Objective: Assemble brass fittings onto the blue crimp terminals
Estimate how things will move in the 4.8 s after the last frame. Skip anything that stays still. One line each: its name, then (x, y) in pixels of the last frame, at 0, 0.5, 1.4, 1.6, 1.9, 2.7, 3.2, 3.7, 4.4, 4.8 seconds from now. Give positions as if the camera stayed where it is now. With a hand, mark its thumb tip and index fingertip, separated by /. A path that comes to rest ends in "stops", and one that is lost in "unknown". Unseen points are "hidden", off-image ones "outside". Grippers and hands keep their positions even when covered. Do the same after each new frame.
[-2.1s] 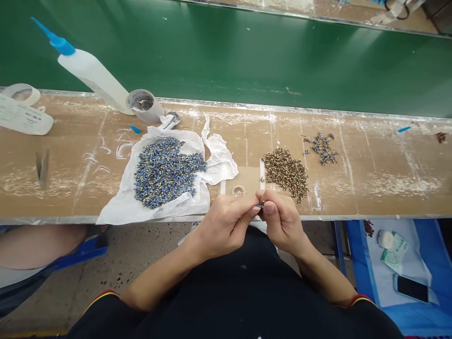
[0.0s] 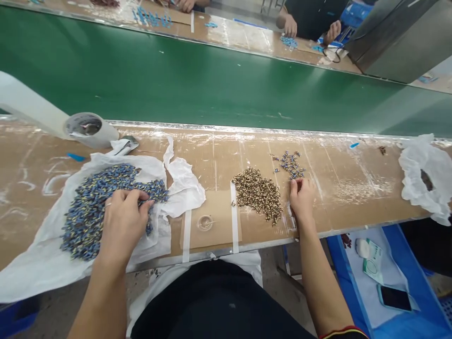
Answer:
small blue terminal: hidden hidden hidden hidden hidden (195, 252) (199, 252) (203, 248) stops
thin glue applicator stick: hidden hidden hidden hidden hidden (222, 232) (212, 229) (207, 227) (208, 240) (203, 245)
left hand: (151, 202)/(148, 202) (126, 215)/(127, 216) (169, 238)/(173, 240) (173, 238)/(178, 243) (180, 242)/(186, 244) (194, 251)/(192, 251) (197, 251)/(196, 253) (202, 247)/(206, 244) stops
right hand: (294, 182)/(294, 184) (304, 187)/(307, 187) (303, 188)/(302, 189) (304, 189)/(301, 188) (305, 189)/(301, 188) (228, 234)/(227, 235) (215, 231)/(213, 229) (213, 228)/(207, 229) (218, 237)/(216, 237) (212, 244)/(207, 246)

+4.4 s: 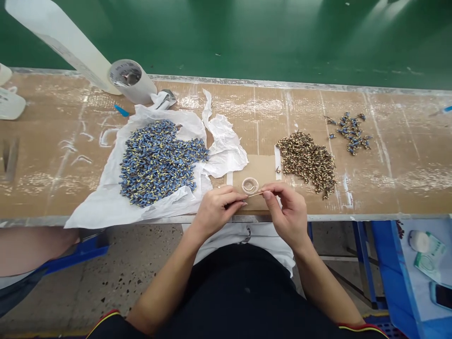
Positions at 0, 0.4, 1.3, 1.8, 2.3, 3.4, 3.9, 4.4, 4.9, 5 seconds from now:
small blue terminal: (245, 202) (245, 203) (245, 202) (242, 201) (240, 202) (255, 204) (260, 204) (260, 209) (259, 217) (259, 217)
small brass fitting: hidden hidden hidden hidden hidden (271, 199) (264, 201) (264, 207) (262, 214) (262, 215)
left hand: (245, 203)/(248, 200) (244, 202)/(248, 201) (244, 202)/(247, 201) (241, 201)/(244, 200) (240, 201)/(244, 198) (253, 206)/(261, 203) (259, 206)/(261, 210) (260, 210)/(254, 221) (254, 217)/(252, 229) (254, 217)/(252, 229)
right hand: (267, 193)/(263, 194) (259, 200)/(254, 201) (258, 200)/(252, 201) (263, 188)/(260, 180) (282, 175)/(277, 170) (272, 201)/(272, 199) (268, 204)/(267, 202) (267, 212)/(270, 215) (264, 219)/(269, 224) (264, 218)/(268, 224)

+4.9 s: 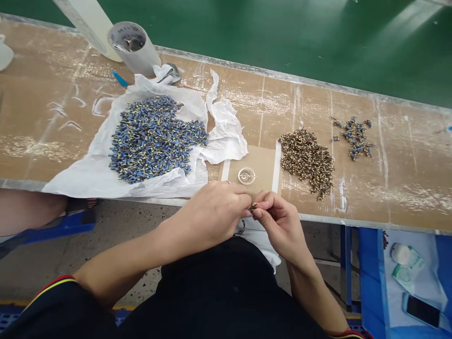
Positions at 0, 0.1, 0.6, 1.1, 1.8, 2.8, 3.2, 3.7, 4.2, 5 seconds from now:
small blue terminal: (251, 208) (250, 208) (255, 201) (259, 197) (260, 211) (252, 202) (251, 209) (249, 205) (248, 195) (351, 136)
small brass fitting: (254, 205) (254, 206) (260, 200) (265, 195) (265, 211) (257, 201) (255, 207) (253, 199) (252, 192) (353, 135)
left hand: (245, 207)/(242, 219) (245, 207)/(242, 219) (252, 204)/(246, 212) (256, 202)/(261, 203) (259, 213)/(254, 228) (249, 208)/(250, 222) (248, 210)/(236, 226) (245, 209)/(238, 222) (252, 200)/(244, 216) (168, 150)/(163, 147)
right hand: (256, 210)/(261, 216) (255, 209)/(259, 216) (262, 204)/(265, 206) (269, 200)/(270, 200) (268, 210)/(259, 223) (263, 201)/(254, 215) (256, 206)/(257, 223) (253, 203)/(253, 220) (258, 192)/(254, 200) (352, 132)/(351, 141)

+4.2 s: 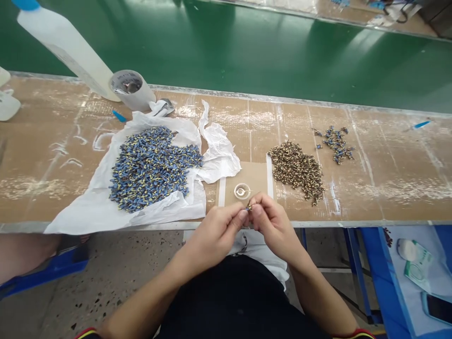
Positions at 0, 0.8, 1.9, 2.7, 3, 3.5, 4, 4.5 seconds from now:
small blue terminal: (246, 210) (333, 143) hidden hidden hidden hidden hidden hidden
small brass fitting: (249, 207) (335, 142) hidden hidden hidden hidden hidden hidden
small blue terminal: hidden hidden hidden hidden (208, 204) (214, 204) (215, 201) (220, 204)
left hand: (250, 215)/(245, 232) (168, 176)/(162, 173) (202, 197)/(208, 198) (202, 189)/(209, 181) (198, 201)/(200, 203) (209, 203)/(209, 208) (212, 200)/(219, 198) (220, 203)/(221, 201)
right hand: (255, 207)/(252, 215) (333, 140)/(334, 147) (303, 194)/(299, 194) (263, 193)/(261, 197) stops

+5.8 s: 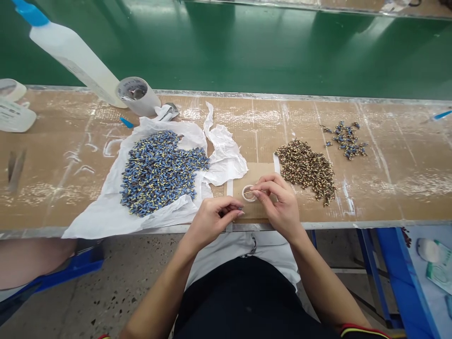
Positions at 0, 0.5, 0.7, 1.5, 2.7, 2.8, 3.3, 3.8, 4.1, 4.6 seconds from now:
small blue terminal: (242, 213) (242, 210) (241, 211) (241, 212) (242, 210) (241, 211) (241, 213) (260, 215) (263, 216) (266, 218)
small brass fitting: hidden hidden hidden hidden hidden hidden (303, 186) (277, 211) (268, 212) (269, 215)
thin glue applicator stick: (250, 191) (249, 204) (247, 205) (243, 206) hidden hidden hidden hidden hidden hidden
left hand: (242, 213)/(243, 211) (242, 212)/(243, 212) (242, 213)/(243, 213) (240, 213)/(243, 215) (240, 210)/(240, 210) (241, 210)/(241, 210) (240, 213)/(240, 212) (259, 220)/(263, 217) (260, 219)/(264, 221) (263, 221)/(263, 225)
right hand: (258, 190)/(253, 193) (259, 203)/(254, 204) (256, 204)/(252, 206) (250, 206)/(245, 210) (305, 191)/(300, 187) (305, 191)/(299, 186) (305, 189)/(304, 187) (281, 214)/(280, 212) (273, 217)/(272, 215) (273, 222)/(273, 222)

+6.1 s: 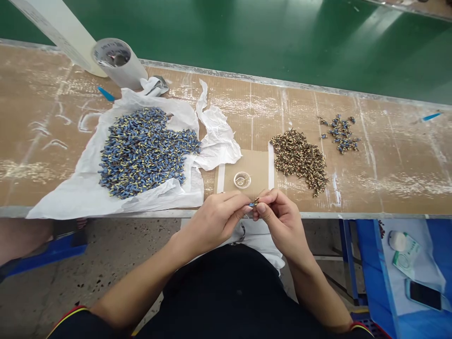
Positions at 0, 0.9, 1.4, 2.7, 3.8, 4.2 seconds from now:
small blue terminal: (251, 204) (252, 215) (250, 217) (258, 215) (251, 203) (296, 179)
small brass fitting: (256, 201) (254, 212) hidden hidden (254, 201) (300, 177)
left hand: (248, 208)/(251, 216) (247, 216)/(248, 230) (246, 217)/(249, 232) (248, 218)/(248, 231) (250, 201)/(242, 224) (228, 187)/(222, 196)
right hand: (260, 205)/(262, 209) (254, 213)/(256, 230) (251, 214)/(253, 229) (262, 214)/(260, 228) (256, 207)/(249, 199) (300, 183)/(297, 179)

